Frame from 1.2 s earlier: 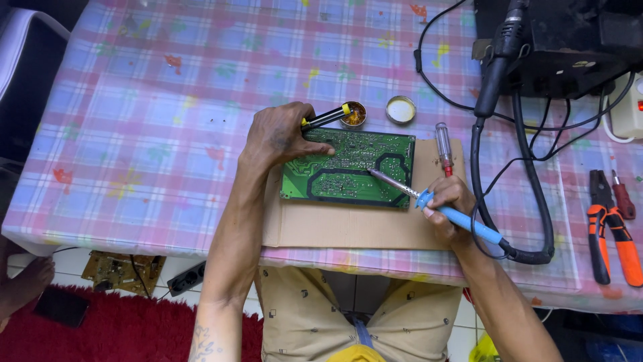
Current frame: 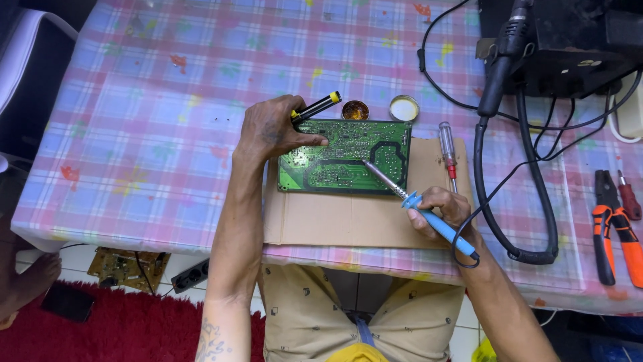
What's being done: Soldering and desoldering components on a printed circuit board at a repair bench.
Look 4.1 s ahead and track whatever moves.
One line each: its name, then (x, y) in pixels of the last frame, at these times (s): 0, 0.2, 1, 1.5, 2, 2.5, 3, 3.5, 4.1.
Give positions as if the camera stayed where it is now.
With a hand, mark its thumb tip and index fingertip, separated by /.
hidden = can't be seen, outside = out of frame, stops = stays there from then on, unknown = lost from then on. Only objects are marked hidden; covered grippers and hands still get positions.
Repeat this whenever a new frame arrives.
black and yellow desoldering pump: (315, 107) (316, 106) (317, 106) (316, 106) (322, 110) (326, 113) (338, 127) (338, 121) (336, 121)
left hand: (326, 141)/(301, 120) (327, 142)/(301, 120) (325, 142)/(302, 120) (324, 142)/(302, 120) (332, 144)/(306, 120) (338, 150)/(309, 121) (347, 155)/(329, 124) (345, 155)/(327, 119) (341, 154)/(327, 118)
right hand: (411, 211)/(422, 207) (409, 211)/(420, 207) (407, 209)/(417, 208) (408, 211)/(417, 212) (401, 215)/(411, 215) (396, 213)/(408, 210) (399, 211)/(411, 208) (405, 210)/(417, 206) (406, 210)/(419, 205)

